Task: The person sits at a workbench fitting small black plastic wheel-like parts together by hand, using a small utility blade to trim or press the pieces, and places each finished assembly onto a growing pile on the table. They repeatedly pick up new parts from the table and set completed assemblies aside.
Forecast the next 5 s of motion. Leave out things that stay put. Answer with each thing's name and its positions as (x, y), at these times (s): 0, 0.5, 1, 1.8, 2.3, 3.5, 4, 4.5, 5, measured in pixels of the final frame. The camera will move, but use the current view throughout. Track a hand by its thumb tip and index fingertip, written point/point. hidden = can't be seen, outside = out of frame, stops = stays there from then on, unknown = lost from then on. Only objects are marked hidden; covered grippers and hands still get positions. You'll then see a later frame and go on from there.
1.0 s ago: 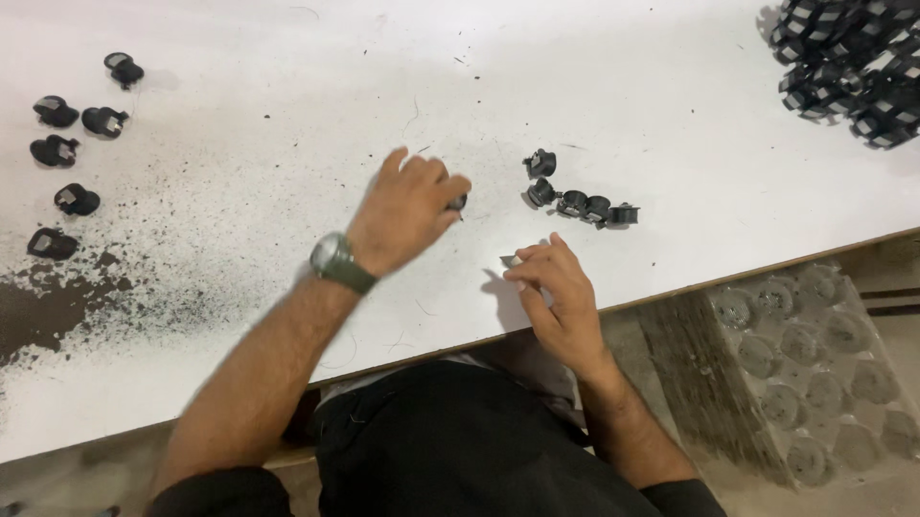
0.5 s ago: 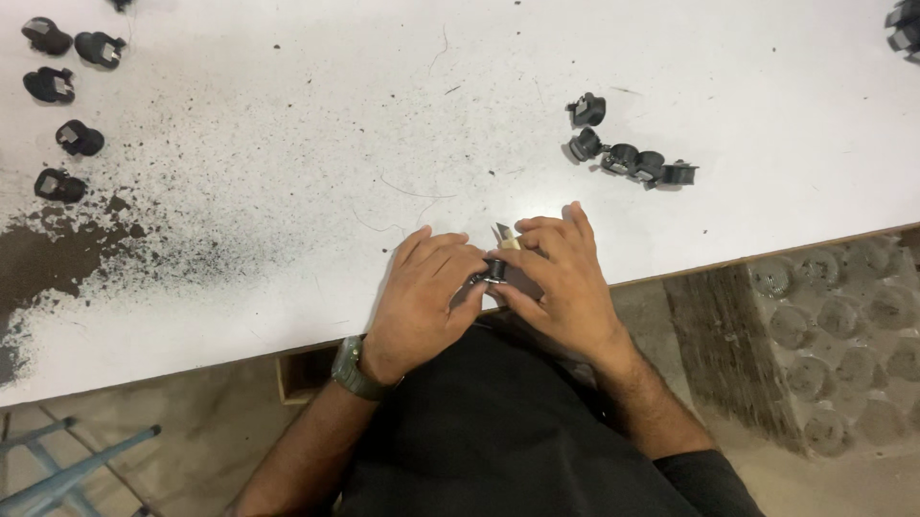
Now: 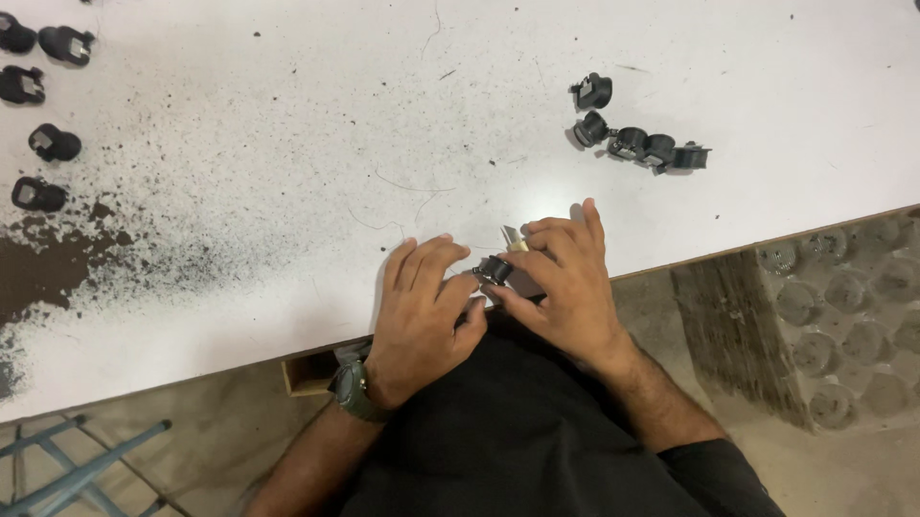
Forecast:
small utility blade with taped handle: (515, 238) (517, 310) (515, 313) (506, 309) (520, 239) (519, 246) (526, 268) (524, 298) (582, 231)
black plastic wheel-like part: (493, 270) (489, 269) (491, 271) (490, 271) (492, 268) (493, 270) (496, 267) (502, 264) (549, 210)
left hand: (478, 300)/(474, 282) (481, 292)/(475, 282) (484, 292)/(484, 289) (477, 290)/(475, 280) (473, 277)/(466, 257) (467, 276)/(461, 267) (476, 282)/(467, 281) (483, 281)/(475, 280) (501, 296)/(502, 278)
right hand: (494, 290)/(506, 257) (507, 306)/(513, 297) (505, 307)/(504, 299) (503, 304)/(499, 302) (510, 287)/(510, 256) (498, 288)/(506, 260) (513, 289)/(511, 278) (511, 290)/(510, 282) (580, 232)/(590, 227)

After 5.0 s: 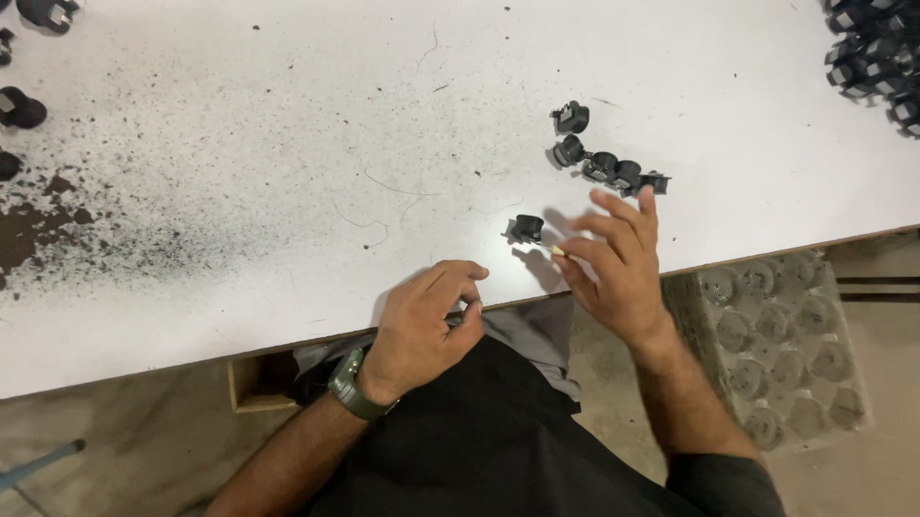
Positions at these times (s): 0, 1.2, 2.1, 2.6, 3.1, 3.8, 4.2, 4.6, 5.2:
small utility blade with taped handle: (553, 250) (780, 121) (487, 102) (532, 86) outside (235, 286) (345, 375) (429, 322) (500, 282)
black plastic wheel-like part: (525, 228) (749, 154) hidden hidden hidden hidden hidden hidden hidden
small bunch of black plastic wheel parts: (601, 161) (601, 161) (561, 80) (590, 52) hidden hidden hidden hidden hidden
larger bunch of black plastic wheel parts: (20, 83) (20, 83) (20, 83) (20, 83) (20, 83) (20, 83) outside (87, 42) (395, 181)
left hand: (477, 305)/(479, 287) (468, 322)/(462, 319) (473, 324)/(469, 319) (455, 373)/(448, 370) (472, 363)/(458, 372) (179, 380)/(168, 378) outside outside (420, 112)/(424, 106)
right hand: (551, 251)/(562, 246) (783, 121)/(780, 130) (498, 110)/(504, 106) (544, 98)/(546, 91) outside (240, 294)/(222, 267) (362, 379)/(369, 368) (438, 325)/(440, 326) (505, 291)/(499, 291)

